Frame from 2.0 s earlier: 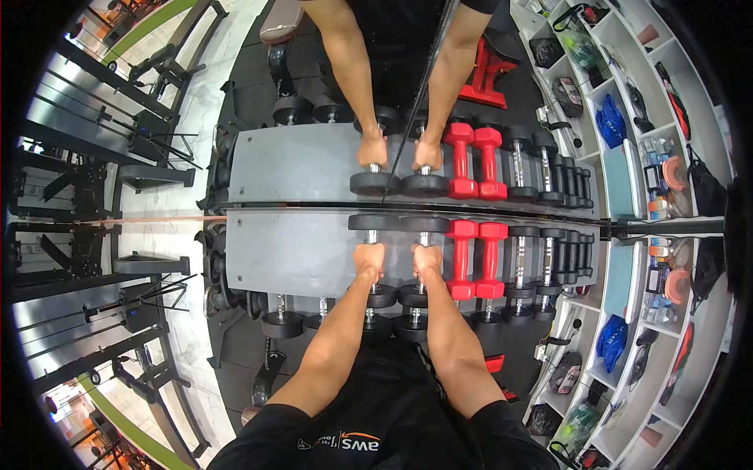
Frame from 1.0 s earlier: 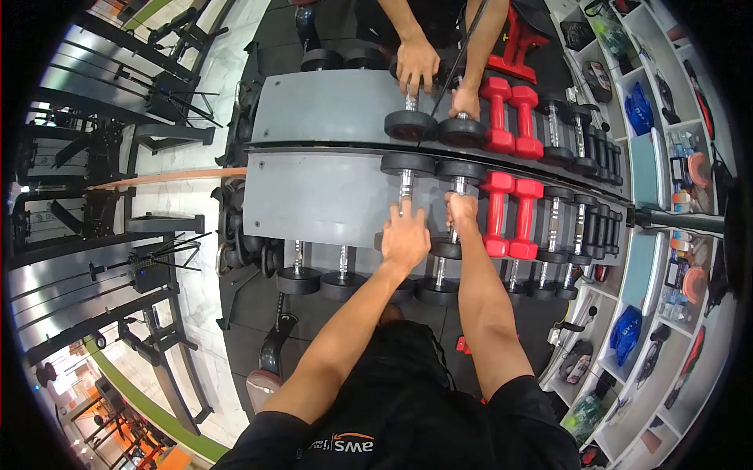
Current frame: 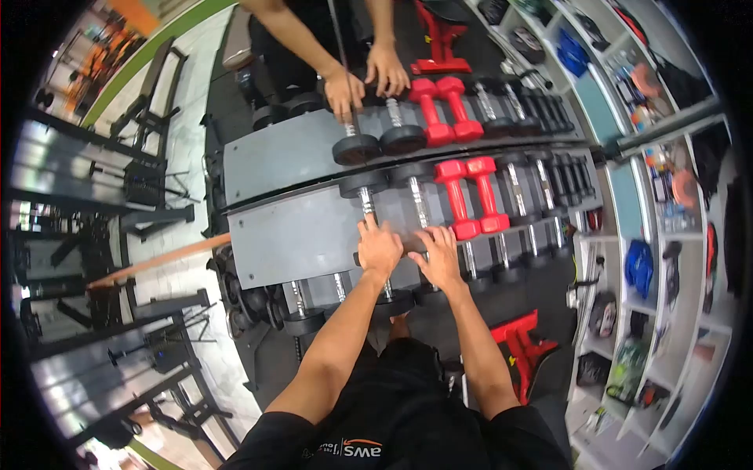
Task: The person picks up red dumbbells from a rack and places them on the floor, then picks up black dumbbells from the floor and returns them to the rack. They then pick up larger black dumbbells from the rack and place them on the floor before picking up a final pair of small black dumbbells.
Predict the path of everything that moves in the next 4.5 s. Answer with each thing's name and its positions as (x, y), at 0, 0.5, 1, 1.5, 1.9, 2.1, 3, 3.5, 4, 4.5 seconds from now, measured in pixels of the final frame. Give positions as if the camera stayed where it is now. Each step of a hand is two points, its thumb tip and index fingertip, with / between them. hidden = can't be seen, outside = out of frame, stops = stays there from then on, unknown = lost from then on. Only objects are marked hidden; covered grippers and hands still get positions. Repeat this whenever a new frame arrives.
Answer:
left hand: (391, 235)/(385, 226) (399, 235)/(388, 223) (441, 334)/(453, 324) (426, 436)/(441, 423) outside outside outside outside outside outside
right hand: (414, 256)/(418, 232) (423, 352)/(453, 319) (428, 422)/(461, 411) outside outside outside outside outside outside outside

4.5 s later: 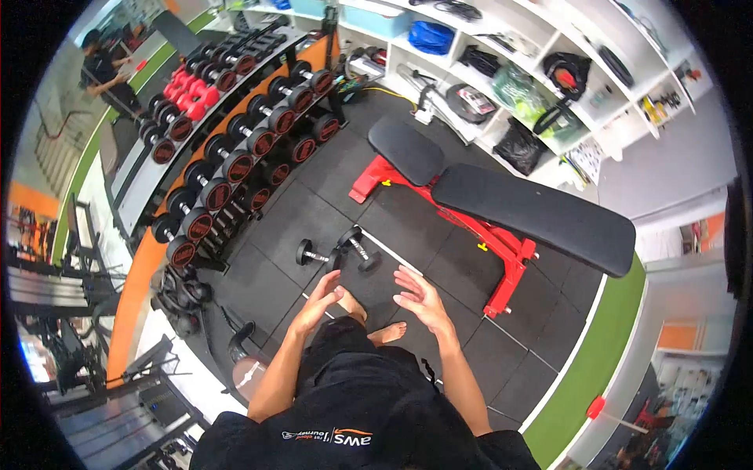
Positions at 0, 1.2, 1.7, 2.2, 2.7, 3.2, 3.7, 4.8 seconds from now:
left hand: (341, 292)/(340, 272) (280, 253)/(278, 244) (288, 256)/(284, 250) (269, 263)/(262, 255) (267, 237)/(261, 233) (305, 235)/(296, 235) (319, 247)/(312, 245) (306, 256)/(303, 256)
right hand: (396, 300)/(402, 268) (353, 227)/(341, 212) (339, 217)/(328, 206) (313, 233)/(304, 215) (342, 200)/(333, 188) (340, 193)/(338, 198) (349, 228)/(352, 235) (356, 249)/(360, 248)

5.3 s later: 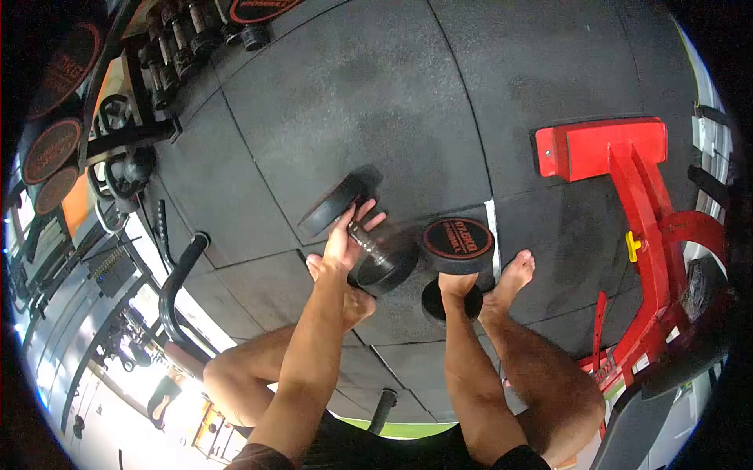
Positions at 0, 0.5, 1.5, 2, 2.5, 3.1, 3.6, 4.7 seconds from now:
large black 7.5 kg dumbbell: (364, 239) (360, 237) (343, 337) (318, 427) outside hidden hidden hidden
large black 7.5 kg dumbbell: (455, 274) (454, 275) (462, 269) (434, 340) outside hidden hidden hidden
left hand: (351, 205)/(358, 197) (352, 206)/(352, 228) (342, 317)/(343, 333) (317, 417)/(316, 426) unknown
right hand: (445, 251)/(460, 241) (447, 251)/(463, 240) (455, 249)/(452, 261) (416, 323)/(421, 334) unknown

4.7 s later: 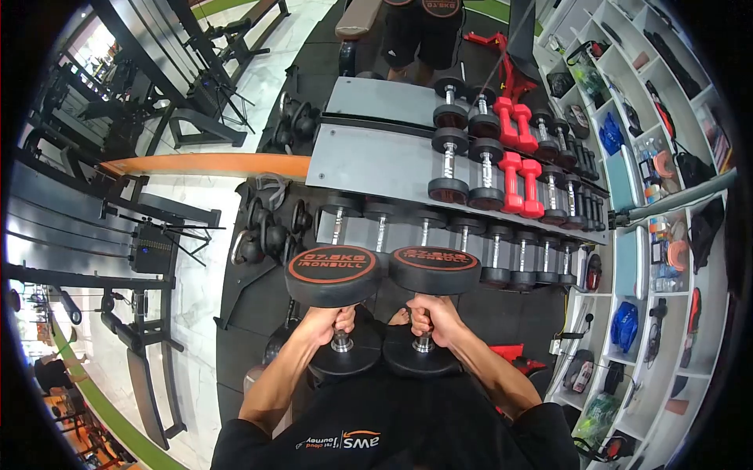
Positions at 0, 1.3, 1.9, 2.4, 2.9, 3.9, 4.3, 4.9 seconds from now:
large black 7.5 kg dumbbell: (338, 317) (295, 183) (303, 173) (304, 172) (312, 166) (349, 137) (354, 140) (353, 145)
large black 7.5 kg dumbbell: (427, 315) (385, 183) (404, 155) stops
left hand: (357, 295)/(341, 311) (312, 177)/(298, 185) (315, 173)/(302, 180) (312, 173)/(300, 177) (322, 166)/(311, 169) (361, 135)/(353, 136) (366, 138)/(359, 139) (363, 141)/(361, 146)
right hand: (410, 302)/(425, 313) (371, 172)/(384, 176) (391, 143)/(400, 146) (395, 146)/(402, 147) (396, 144)/(403, 145) (397, 147)/(400, 148) stops

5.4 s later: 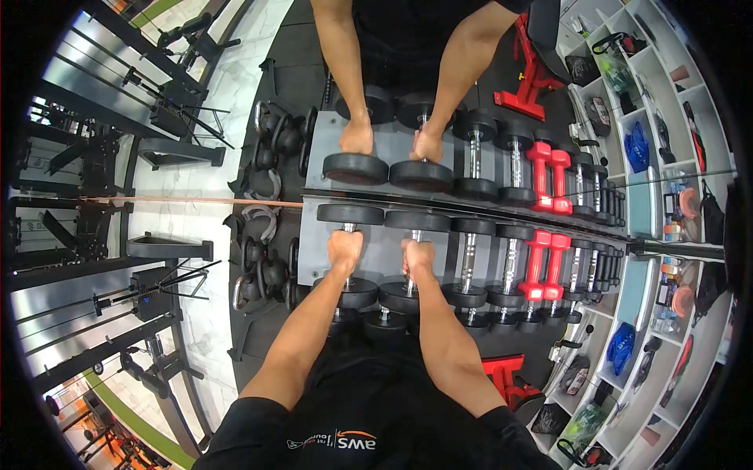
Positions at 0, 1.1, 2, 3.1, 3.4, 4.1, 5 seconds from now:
left hand: (355, 235)/(354, 244) (368, 288)/(361, 286) (366, 286)/(361, 287) (365, 287)/(355, 281) (377, 304)/(370, 297) (463, 434)/(469, 424) (536, 450)/(546, 438)
right hand: (403, 243)/(404, 252) (406, 244)/(411, 254) (391, 297)/(398, 300) (391, 327)/(404, 304) (422, 387)/(433, 372) (472, 445)/(480, 439) (536, 451)/(546, 445)

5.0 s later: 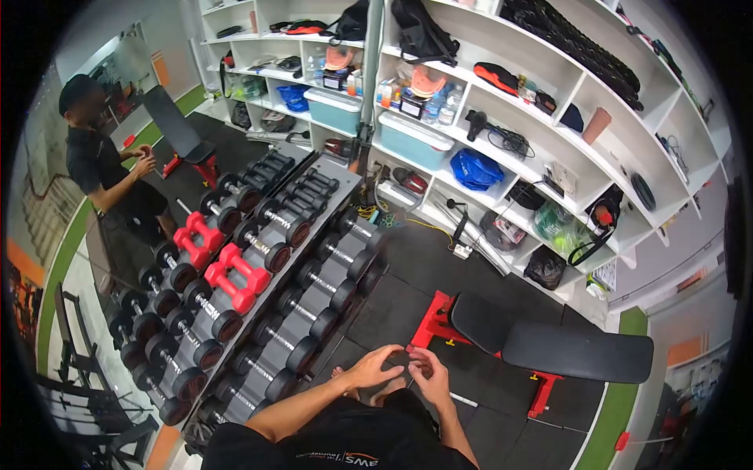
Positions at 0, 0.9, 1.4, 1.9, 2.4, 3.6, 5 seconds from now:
left hand: (401, 370)/(402, 347) (411, 283)/(398, 270) (347, 228)/(336, 224) (326, 224)/(315, 224) (337, 188)/(324, 193) (318, 177)/(305, 184) (316, 177)/(306, 190)
right hand: (411, 367)/(416, 349) (422, 277)/(418, 263) (372, 229)/(367, 219) (346, 201)/(339, 193) (351, 171)/(343, 165) (324, 181)/(319, 169) (316, 182)/(320, 177)

